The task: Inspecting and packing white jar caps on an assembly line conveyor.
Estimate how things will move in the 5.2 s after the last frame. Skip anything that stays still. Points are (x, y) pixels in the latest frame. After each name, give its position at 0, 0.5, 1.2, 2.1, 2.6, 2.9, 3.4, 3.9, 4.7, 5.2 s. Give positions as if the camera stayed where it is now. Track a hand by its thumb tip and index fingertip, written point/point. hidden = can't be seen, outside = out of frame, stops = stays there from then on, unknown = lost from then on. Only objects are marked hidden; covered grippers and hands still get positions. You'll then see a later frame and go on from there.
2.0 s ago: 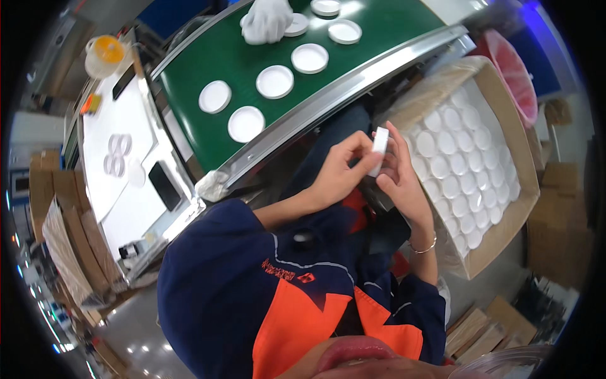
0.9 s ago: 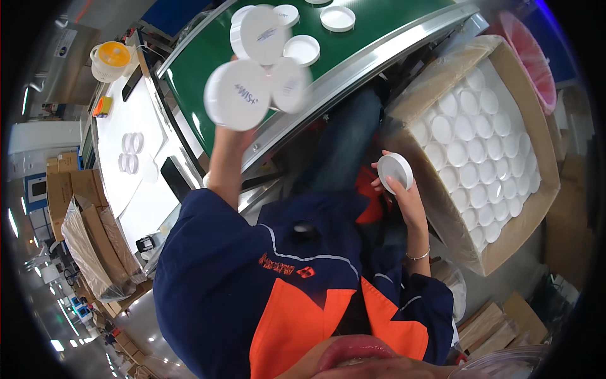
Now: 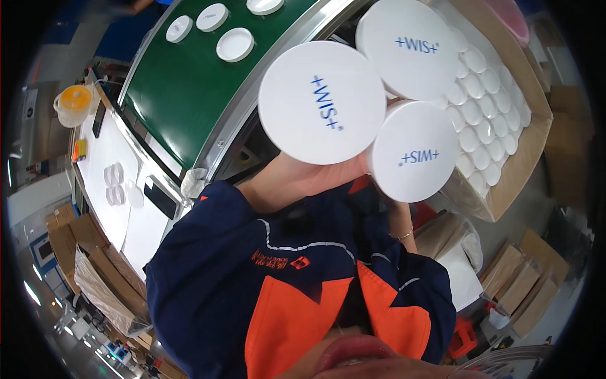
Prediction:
white jar cap: hidden hidden hidden (369, 148) (370, 144) (365, 136) (331, 35) outside outside outside
bunch of white jar caps: (381, 100) (368, 99) (381, 97) outside outside outside outside stops
white jar cap: (212, 17) (212, 17) (212, 17) (212, 17) (212, 17) (212, 17) (212, 17) (212, 17) (212, 17) (168, 62)
left hand: (311, 86)/(361, 71) (314, 102)/(378, 90) (339, 94)/(394, 83) outside outside outside (138, 166)/(133, 161) (151, 201)/(143, 208) (137, 190)/(132, 184) (197, 69)/(177, 50)
right hand: (360, 167)/(357, 152) (353, 170)/(348, 156) (359, 179)/(355, 167) (363, 150)/(357, 131) (364, 145)/(358, 130) (363, 137)/(351, 120) (316, 30)/(313, 28) outside outside (280, 15)/(279, 32)

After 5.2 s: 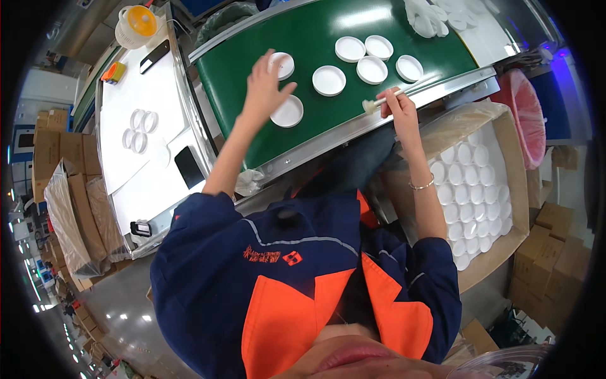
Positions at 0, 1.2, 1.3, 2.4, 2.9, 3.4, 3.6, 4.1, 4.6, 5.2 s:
white jar cap: (287, 111) (287, 111) (287, 111) (287, 111) (287, 111) (255, 129) (266, 111) (288, 120) (254, 119) (263, 113)
white jar cap: (329, 81) hidden hidden (314, 77) (329, 103) (306, 109) (306, 93) (300, 96) (293, 100) (293, 100)
white jar cap: (280, 65) (356, 109) (356, 109) (243, 80) stops
small brush: (381, 101) hidden hidden (337, 71) stops
left hand: (294, 85)/(287, 58) (345, 137)/(327, 38) (345, 137)/(327, 38) (312, 84)/(324, 70) (271, 85)/(332, 76) (268, 133)/(255, 106) (240, 98)/(277, 89) (231, 91)/(317, 83) (273, 127)/(256, 100) (259, 88)/(245, 68)
right hand: (385, 92)/(376, 102) (362, 69)/(365, 72) (362, 70)/(365, 72) (356, 80)/(368, 66) (380, 121)/(355, 111) (311, 125)/(314, 118) (309, 113)/(306, 105) (306, 120)/(304, 95) (308, 115)/(309, 111) (285, 120)/(288, 92)

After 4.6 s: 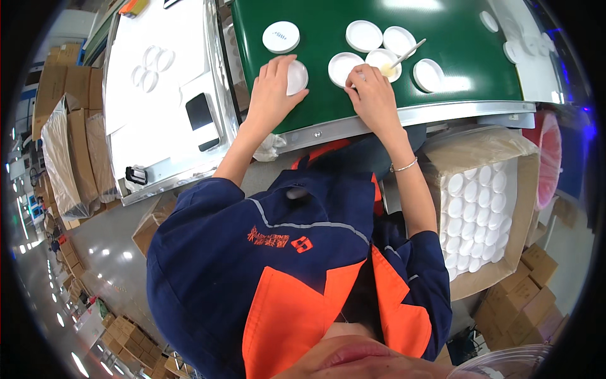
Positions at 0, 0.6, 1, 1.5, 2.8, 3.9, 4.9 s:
white jar cap: (293, 78) (305, 74) (305, 74) (305, 74) (305, 74) (269, 107) (349, 3)
white jar cap: (281, 37) (299, 35) (430, 113) (476, 180) (440, 67) stops
small brush: (404, 56) (404, 56) (404, 56) (404, 56) (361, 41) (434, 51) (486, 88)
left hand: (309, 91)/(297, 57) (306, 44)/(294, 19) (357, 83)/(375, 78) (313, 84)/(314, 59) (356, 90)/(347, 43) (257, 88)/(264, 84) (305, 93)/(323, 56)
right hand: (350, 88)/(353, 85) (329, 89)/(341, 60) (403, 112)/(403, 98) (463, 169)/(460, 158) (356, 65)/(360, 64) (423, 55)/(423, 55) (479, 101)/(472, 99)

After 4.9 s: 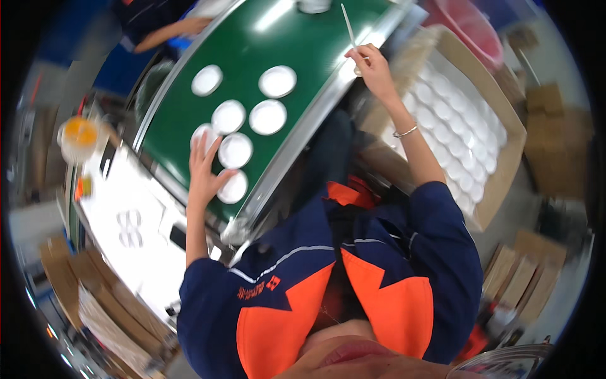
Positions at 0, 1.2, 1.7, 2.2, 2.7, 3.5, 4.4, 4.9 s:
white jar cap: (268, 117) (268, 117) (268, 117) (268, 117) (268, 117) (248, 151) (476, 152) (506, 168)
bunch of white jar caps: (223, 135) (223, 135) (208, 157) (195, 147) (192, 159) (205, 109) (290, 110) (331, 104)
white jar cap: (231, 186) (231, 186) (208, 207) hidden hidden hidden (464, 215) (490, 203)
white jar cap: (277, 81) (268, 93) (275, 91) (459, 71) (469, 92) hidden hidden hidden
small brush: (350, 36) (191, 249) stops
left hand: (236, 173)/(223, 139) (228, 178)/(223, 168) (206, 180)/(204, 174) (189, 159)/(186, 154) (195, 165)/(199, 158) (207, 114)/(210, 108) (321, 178)/(305, 148) (350, 181)/(351, 161)
right hand: (356, 52)/(351, 55) (274, 104)/(261, 95) (290, 103)/(292, 99) (448, 77)/(450, 77) (464, 96)/(464, 99) (255, 159)/(240, 129) (488, 152)/(434, 98) (509, 181)/(475, 116)

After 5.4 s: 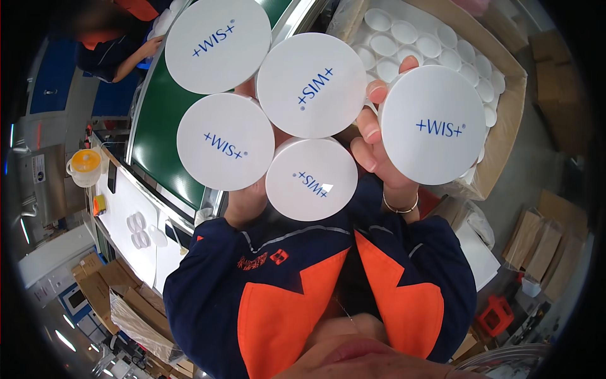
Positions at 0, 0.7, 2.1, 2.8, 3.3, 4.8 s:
white jar cap: (433, 124) (374, 104) hidden hidden hidden hidden
bunch of white jar caps: (253, 91) (244, 84) (269, 69) (249, 86) (246, 79) (218, 93)
white jar cap: (312, 178) (300, 159) (324, 155) (300, 172) (308, 153) (410, 146)
left hand: (276, 153)/(274, 132) (267, 143)/(250, 116) (287, 158)/(282, 117) (242, 172)/(247, 125) (232, 135)/(252, 93) (192, 118)/(215, 78)
right hand: (485, 158)/(398, 47) (359, 163)/(393, 128) (424, 32)/(428, 27) (387, 44)/(386, 33) (359, 166)/(317, 124) (371, 141)/(369, 139)

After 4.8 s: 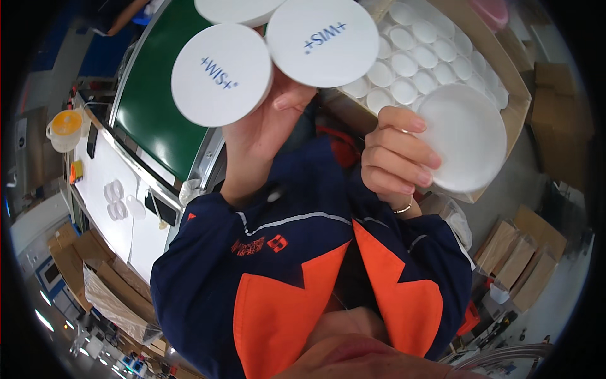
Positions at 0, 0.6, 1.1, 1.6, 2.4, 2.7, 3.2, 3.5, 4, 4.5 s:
bunch of white jar caps: (261, 40) (285, 2) (231, 16) (287, 20) (192, 52) (188, 67) stops
white jar cap: (458, 138) (410, 29) (424, 7) hidden hidden hidden hidden hidden hidden hidden
small brush: (157, 211) (157, 211) (157, 211) (157, 211) (157, 211) (155, 204) (121, 196) (146, 75) (147, 67) (159, 64)
left hand: (224, 61)/(265, 22) (221, 57)/(247, 29) (200, 70)/(218, 44) (232, 65)/(251, 42) (186, 75)/(178, 64) (161, 204)/(152, 205) (145, 193)/(142, 193) (160, 72)/(157, 73) (164, 62)/(161, 65) (175, 66)/(168, 68)
right hand: (420, 126)/(424, 124) (427, 51)/(421, 40) (424, 17)/(423, 12) (418, 18)/(415, 14) (375, 58)/(377, 44) (383, 57)/(383, 45) (390, 59)/(388, 47) stops

